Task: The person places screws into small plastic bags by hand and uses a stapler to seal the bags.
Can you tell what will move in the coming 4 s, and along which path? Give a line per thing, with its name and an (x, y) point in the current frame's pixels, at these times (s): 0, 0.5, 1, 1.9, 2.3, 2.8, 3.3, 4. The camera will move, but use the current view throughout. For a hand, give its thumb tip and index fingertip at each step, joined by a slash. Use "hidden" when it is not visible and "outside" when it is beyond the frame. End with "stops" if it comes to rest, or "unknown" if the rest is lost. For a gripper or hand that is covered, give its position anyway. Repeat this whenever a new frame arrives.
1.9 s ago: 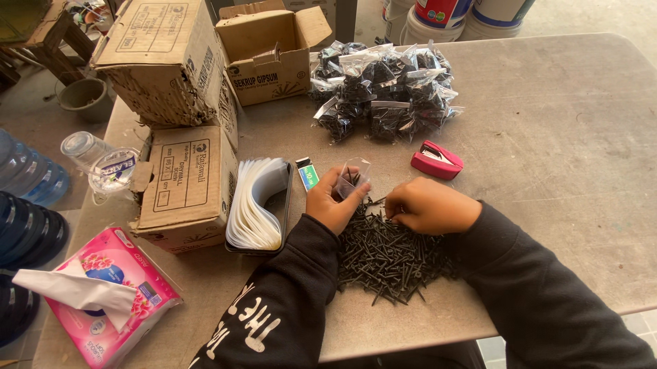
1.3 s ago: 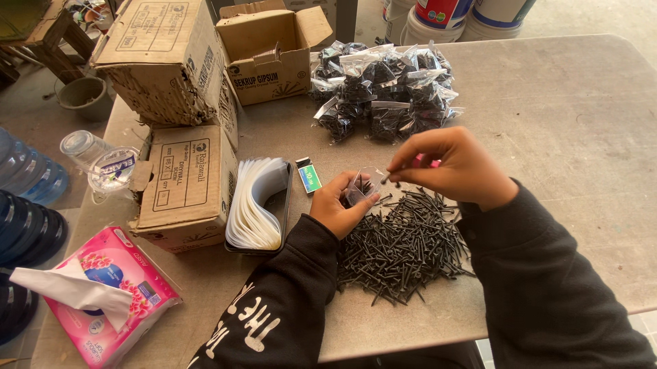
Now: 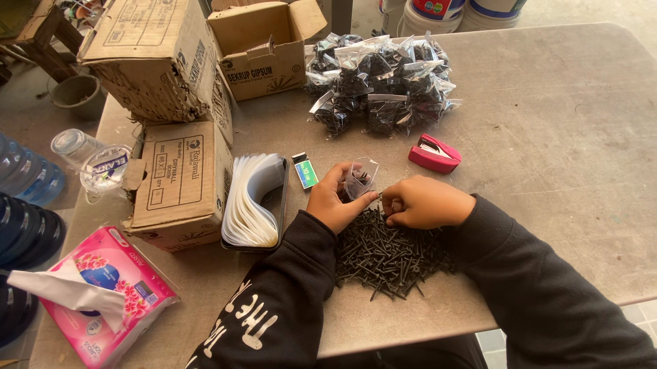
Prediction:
small clear plastic bag of screws: (357, 181) (361, 185) (362, 188) (349, 178) (351, 178) (358, 183) (340, 170) (339, 170)
left hand: (377, 196)/(362, 167) (379, 202)/(365, 178) (381, 198)/(374, 181) (367, 179)/(357, 169) (367, 180)/(358, 168) (372, 189)/(363, 173) (354, 171)/(345, 160) (353, 170)/(344, 163)
right hand: (389, 223)/(390, 216) (401, 191)/(391, 184) (369, 173)/(365, 174) (390, 197)/(390, 190) (396, 210)/(393, 206) (377, 167)/(379, 159) (377, 180)/(364, 181) (376, 204)/(378, 197)

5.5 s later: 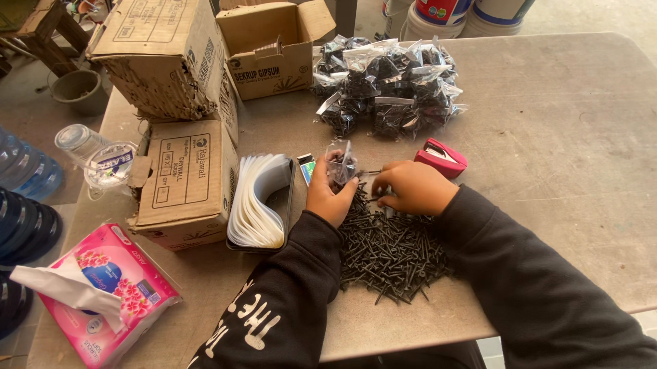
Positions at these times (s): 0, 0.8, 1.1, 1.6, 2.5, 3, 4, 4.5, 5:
small clear plastic bag of screws: (342, 167) (369, 175) (374, 183) (371, 180) (350, 162) (354, 163) (371, 182) (373, 186) (376, 186)
left hand: (359, 177)/(344, 152) (377, 187)/(371, 166) (384, 193)/(377, 167) (387, 195)/(379, 166) (368, 173)/(352, 150) (367, 177)/(354, 150) (381, 193)/(375, 159) (382, 196)/(378, 163) (382, 200)/(378, 163)
right hand: (379, 204)/(380, 193) (400, 161)/(396, 156) (382, 169)/(380, 169) (387, 178)/(373, 147) (389, 213)/(393, 211) (390, 210)/(386, 204) (394, 162)/(391, 158) (376, 178)/(380, 177) (389, 202)/(386, 184)

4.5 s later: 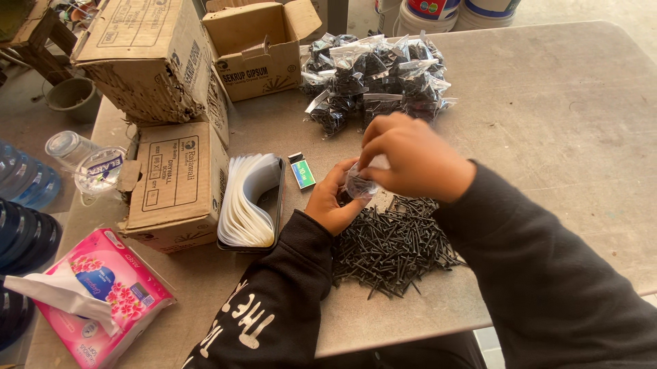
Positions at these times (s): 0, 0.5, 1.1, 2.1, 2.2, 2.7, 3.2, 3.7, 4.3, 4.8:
small clear plastic bag of screws: (359, 183) (362, 183) (379, 196) (361, 190) (362, 198) (359, 178) (334, 209) (334, 203) (347, 210) (353, 224)
left hand: (369, 193)/(363, 160) (369, 197)/(364, 160) (367, 187)/(363, 184) (340, 179)/(339, 176) (344, 192)/(341, 184) (347, 175)/(340, 178) (322, 216)/(324, 215) (327, 216)/(329, 217) (341, 220)/(339, 216) (363, 235)/(338, 197)
right hand: (360, 176)/(365, 174) (373, 199)/(369, 180) (385, 195)/(391, 190) (384, 177)/(387, 183) (384, 184)/(384, 188) (379, 162)/(375, 168) (366, 170)/(354, 165) (349, 177)/(347, 179) (382, 199)/(370, 186) (361, 213)/(358, 210)

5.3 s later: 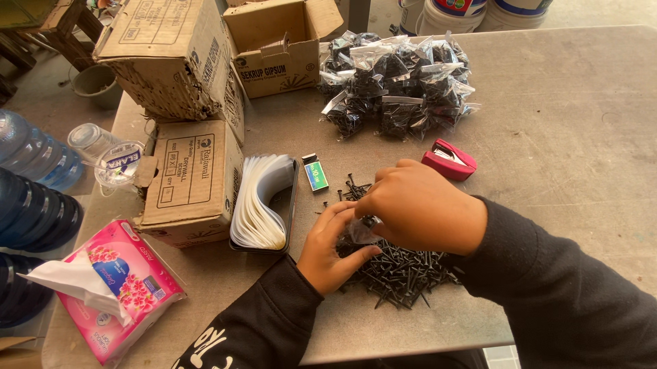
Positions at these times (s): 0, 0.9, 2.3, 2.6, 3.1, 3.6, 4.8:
small clear plastic bag of screws: (362, 232) (335, 209) (350, 221) (349, 226) (333, 212) (335, 214) (341, 217)
left hand: (380, 248)/(365, 210) (345, 223)/(332, 201) (359, 230)/(350, 211) (360, 229)/(352, 213) (348, 220)/(334, 204) (355, 226)/(335, 205) (358, 229)/(340, 207)
right hand: (378, 231)/(373, 220) (364, 183)/(357, 186) (366, 212)/(366, 208) (366, 231)/(355, 215) (385, 202)/(390, 201) (388, 211)/(391, 201) (349, 205)/(349, 204)

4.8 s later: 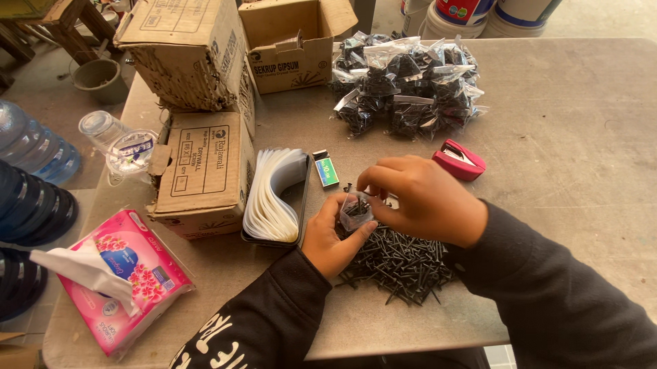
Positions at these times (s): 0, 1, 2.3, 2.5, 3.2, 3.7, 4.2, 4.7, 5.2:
small clear plastic bag of screws: (356, 211) (356, 210) (355, 216) (356, 211) (353, 208) (359, 215) (358, 215) (363, 218) (381, 227)
left hand: (373, 224)/(355, 201) (368, 217)/(356, 200) (370, 220)/(361, 203) (371, 219)/(359, 200) (363, 215)/(354, 197) (372, 221)/(362, 203) (372, 222)/(364, 203) (379, 228)/(369, 204) (392, 245)/(370, 194)
right hand: (369, 197)/(370, 195) (396, 205)/(403, 198) (369, 210)/(373, 199) (374, 191)/(374, 186) (403, 203)/(399, 193) (378, 209)/(378, 200) (377, 209)/(380, 200) (385, 213)/(383, 209) (388, 235)/(387, 216)

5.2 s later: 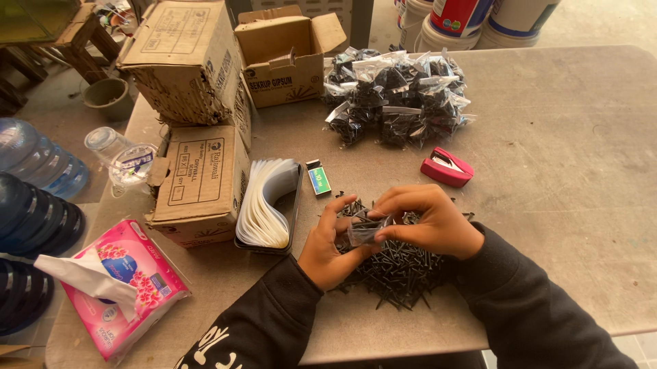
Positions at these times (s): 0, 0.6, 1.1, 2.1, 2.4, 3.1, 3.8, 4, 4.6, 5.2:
small clear plastic bag of screws: (368, 231) (404, 222) (411, 227) (397, 217) (379, 202) (388, 218) (384, 175) (406, 180) (410, 147) (426, 132)
left hand: (379, 248)/(358, 199) (400, 242)/(379, 184) (411, 251)/(393, 192) (401, 240)/(397, 207) (390, 230)/(384, 202) (367, 194)/(361, 192) (374, 148)/(379, 153) (394, 159)/(386, 164) (402, 122)/(409, 118) (436, 181)/(431, 124)
right hand: (372, 237)/(371, 219) (382, 248)/(384, 219) (446, 207)/(444, 184) (405, 196)/(408, 193) (414, 190)/(406, 170) (402, 197)/(402, 191) (414, 163)/(419, 162) (424, 167)/(434, 162) (428, 175)/(423, 98) (450, 110)/(453, 99)

